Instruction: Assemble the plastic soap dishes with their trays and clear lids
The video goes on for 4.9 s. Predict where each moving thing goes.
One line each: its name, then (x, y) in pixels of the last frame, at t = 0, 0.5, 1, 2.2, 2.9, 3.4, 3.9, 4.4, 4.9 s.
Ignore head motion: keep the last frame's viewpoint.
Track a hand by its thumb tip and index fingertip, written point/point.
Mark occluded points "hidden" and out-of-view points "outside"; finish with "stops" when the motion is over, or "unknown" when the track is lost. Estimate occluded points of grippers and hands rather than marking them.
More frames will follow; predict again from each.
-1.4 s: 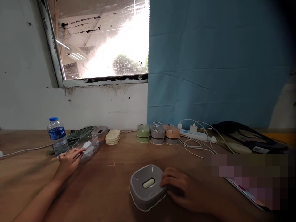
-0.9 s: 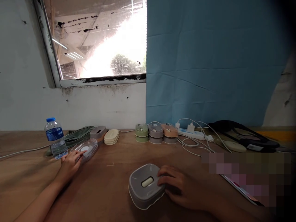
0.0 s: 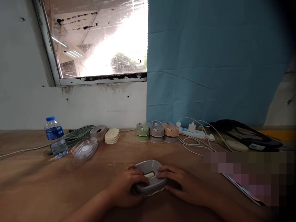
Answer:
grey slotted soap dish tray: (149, 176) (145, 168) (145, 169) (143, 167) (112, 149) (105, 149) stops
cream soap dish base: (150, 181) (146, 173) (146, 175) (148, 183) (145, 179) (145, 179) (145, 178) (144, 178) (133, 152)
left hand: (144, 200)/(152, 186) (142, 182)/(144, 172) (143, 183)/(145, 173) (142, 183)/(145, 172) (117, 155)/(117, 150) (110, 155)/(110, 151) (114, 155)/(114, 149) (134, 196)/(146, 190) (130, 162)/(131, 166)
right hand: (168, 188)/(157, 178) (169, 181)/(157, 174) (168, 182)/(156, 174) (169, 188)/(161, 190) (170, 188)/(159, 188) (170, 189)/(158, 186) (170, 189)/(158, 187) (171, 189)/(159, 187) (171, 189)/(162, 189)

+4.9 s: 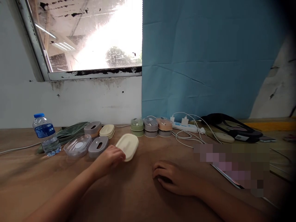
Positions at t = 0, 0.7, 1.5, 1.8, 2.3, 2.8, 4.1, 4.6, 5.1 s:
cream soap dish base: (127, 147) (109, 128) (106, 128) stops
clear plastic lid with round sticker: (137, 122) (137, 122) (138, 122) (138, 122) (131, 149) (134, 163) (123, 153) (125, 158) (128, 157)
green slotted soap dish tray: (137, 126) (137, 126) (139, 126) (138, 125) (132, 154) (134, 168) (141, 173) (143, 175) (143, 175)
cream soap dish base: hidden hidden hidden hidden (133, 159) (129, 174) (138, 181) (140, 183) (140, 183)
left hand: (123, 157)/(125, 161) (107, 132)/(108, 131) (142, 130)/(135, 119) (141, 129)/(136, 120) (131, 165)/(128, 146) (130, 188)/(131, 162) (113, 145)/(121, 152) (118, 151)/(118, 161) (124, 171)/(132, 166)
right hand: (162, 180)/(155, 181) (164, 180)/(155, 181) (164, 181)/(155, 182) (164, 180)/(156, 181) (164, 181)/(155, 182) (161, 179)/(147, 171) (162, 176)/(151, 174) (164, 178)/(153, 178) (164, 178)/(154, 177)

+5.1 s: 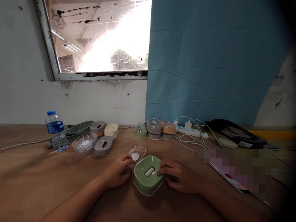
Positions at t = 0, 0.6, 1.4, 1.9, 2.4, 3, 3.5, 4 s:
clear plastic lid with round sticker: (135, 155) (111, 131) (84, 139) (87, 140) stops
green slotted soap dish tray: (148, 174) (148, 174) (149, 174) (149, 173) (148, 169) (149, 170) (146, 167) (125, 142)
cream soap dish base: (149, 178) (148, 178) (148, 178) (150, 176) (150, 172) (150, 172) (146, 174) (146, 174)
left hand: (130, 169)/(137, 165) (108, 142)/(112, 140) (93, 145)/(89, 140) (87, 145)/(80, 137) unknown
right hand: (168, 178)/(158, 176) (169, 177)/(158, 176) (169, 179)/(156, 173) (169, 182)/(154, 169) (166, 180)/(154, 166) (164, 183)/(152, 169) (162, 179)/(152, 166) (164, 171)/(152, 158)

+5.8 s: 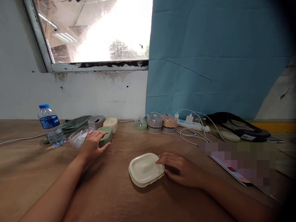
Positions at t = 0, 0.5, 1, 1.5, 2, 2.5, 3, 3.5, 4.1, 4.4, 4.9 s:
cream soap dish base: (147, 170) (147, 168) (146, 166) (145, 163) (145, 163) (132, 133) (112, 121) stops
clear plastic lid with round sticker: (141, 121) (141, 121) (141, 121) (141, 121) (141, 121) (141, 121) (141, 121) (141, 121) (142, 122) (143, 132) (149, 154)
green slotted soap dish tray: (141, 126) (141, 126) (141, 126) (141, 126) (141, 126) (141, 126) (141, 126) (141, 126) (145, 126) (146, 136) (151, 160)
left hand: (110, 143)/(110, 135) (135, 185)/(143, 179) (137, 181)/(138, 178) (139, 179)/(139, 176) (138, 179)/(140, 176) (128, 144)/(129, 144) (112, 124)/(112, 124) (110, 125)/(111, 124) (144, 134)/(144, 125) (143, 146)/(143, 136) (141, 162)/(133, 153)
right hand: (167, 169)/(156, 165) (166, 170)/(158, 170) (166, 170)/(157, 166) (166, 169)/(156, 165) (167, 169)/(156, 165) (166, 168)/(157, 164) (166, 170)/(158, 170) (166, 170)/(159, 170) (166, 170)/(158, 170) (166, 170)/(159, 170) (168, 168)/(162, 169)

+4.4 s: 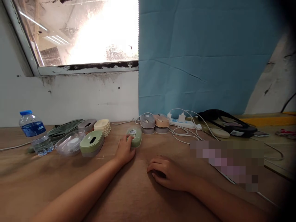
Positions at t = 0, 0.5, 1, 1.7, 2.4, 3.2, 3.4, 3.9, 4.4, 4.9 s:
clear plastic lid with round sticker: (134, 134) (136, 158) (126, 148) (120, 149) (110, 145) stops
green slotted soap dish tray: (135, 139) (133, 166) (136, 170) (137, 170) (135, 168) (133, 164) (130, 158) stops
cream soap dish base: hidden (137, 169) (140, 172) (140, 172) (139, 170) (137, 166) (136, 160) (136, 159) (136, 160) (137, 162)
left hand: (135, 148)/(134, 138) (130, 166)/(121, 157) (118, 152)/(126, 148) (122, 157)/(125, 156) (116, 151)/(119, 149) (140, 183)/(146, 170) (136, 172)/(139, 159) stops
right hand: (156, 173)/(149, 174) (157, 171)/(151, 173) (156, 171)/(148, 171) (157, 171)/(148, 171) (157, 171)/(147, 167) (157, 173)/(146, 161) (158, 173)/(146, 165) (157, 173)/(145, 164) (156, 173)/(144, 165) (156, 173)/(145, 168)

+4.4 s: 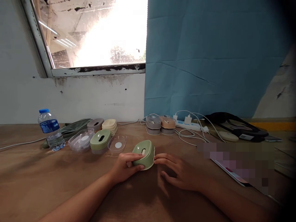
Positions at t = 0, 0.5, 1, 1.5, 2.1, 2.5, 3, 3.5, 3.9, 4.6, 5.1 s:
green slotted soap dish tray: (143, 154) (144, 155) (144, 155) (145, 155) (145, 156) (141, 138) (126, 126) (108, 123) (101, 135) stops
cream soap dish base: (145, 158) (146, 160) (148, 164) (149, 169) (149, 171) (147, 165) stops
left hand: (144, 168)/(146, 156) (144, 169)/(147, 157) (144, 170)/(147, 158) (145, 171)/(148, 159) (145, 174)/(149, 161) (141, 152)/(145, 145) (127, 129)/(129, 127) (105, 133)/(106, 128) (98, 143)/(100, 139) stops
right hand: (165, 171)/(154, 163) (165, 171)/(154, 166) (165, 173)/(157, 169) (166, 176)/(157, 174) (166, 178)/(154, 172) (165, 178)/(153, 174) (166, 178)/(155, 173) stops

